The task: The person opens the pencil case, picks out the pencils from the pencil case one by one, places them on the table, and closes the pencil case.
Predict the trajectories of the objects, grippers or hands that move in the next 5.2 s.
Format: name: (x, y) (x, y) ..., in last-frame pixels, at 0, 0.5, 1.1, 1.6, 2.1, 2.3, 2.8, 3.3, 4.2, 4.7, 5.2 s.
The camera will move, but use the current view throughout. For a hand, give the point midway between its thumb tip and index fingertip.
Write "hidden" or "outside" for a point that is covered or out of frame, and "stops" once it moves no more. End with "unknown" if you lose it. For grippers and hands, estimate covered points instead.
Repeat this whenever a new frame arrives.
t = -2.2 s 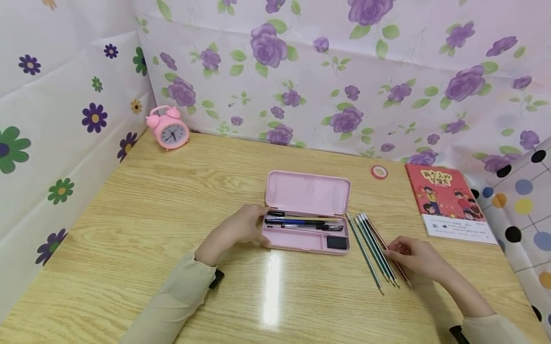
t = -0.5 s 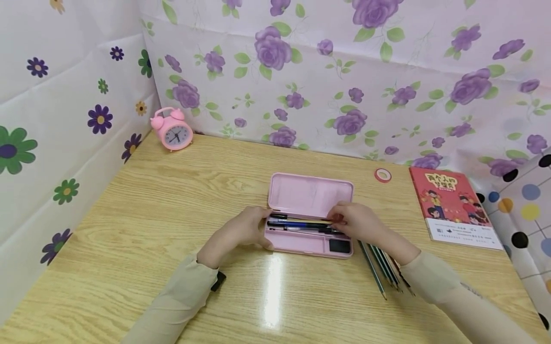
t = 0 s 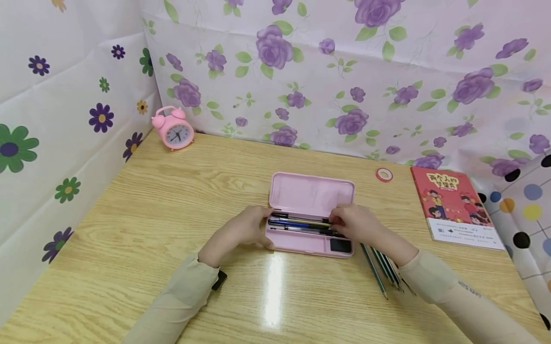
yellow pencil with white eraser: (311, 222) (311, 221) (311, 220) (311, 221) (318, 219) (338, 218) (388, 231) (399, 249) (397, 254) stops
right hand: (326, 224) (328, 225) (330, 227) (330, 226) (337, 225) (352, 226) (398, 246) (410, 267) (396, 260) (387, 242) (357, 197)

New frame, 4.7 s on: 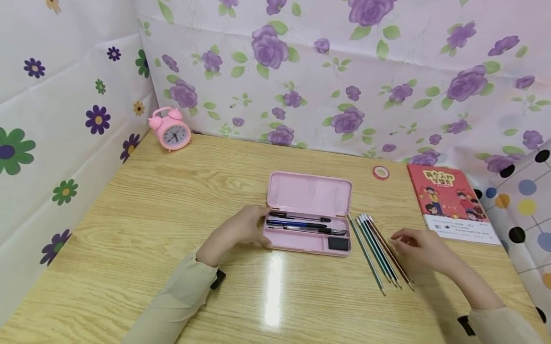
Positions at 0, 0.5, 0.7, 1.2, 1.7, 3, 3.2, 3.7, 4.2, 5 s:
red striped pencil with black end: hidden hidden hidden hidden hidden (339, 218) (365, 224) (401, 241) (399, 249) (399, 251)
right hand: (384, 239) (353, 195) (344, 183) (337, 185) (319, 231) (353, 230) (376, 239) (408, 257) (401, 258) (354, 185)

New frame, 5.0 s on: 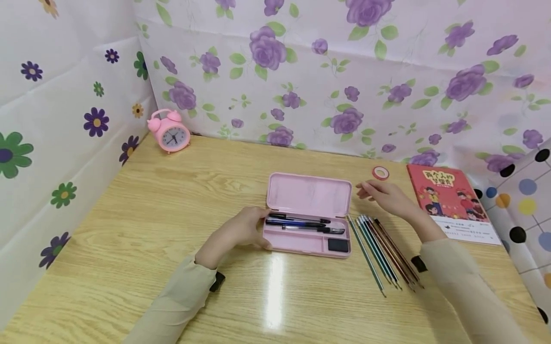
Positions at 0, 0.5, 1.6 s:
pink pencil case: (307, 218) (308, 218) (307, 234)
left hand: (269, 226) (270, 227) (277, 243)
right hand: (354, 185) (340, 181) (340, 248)

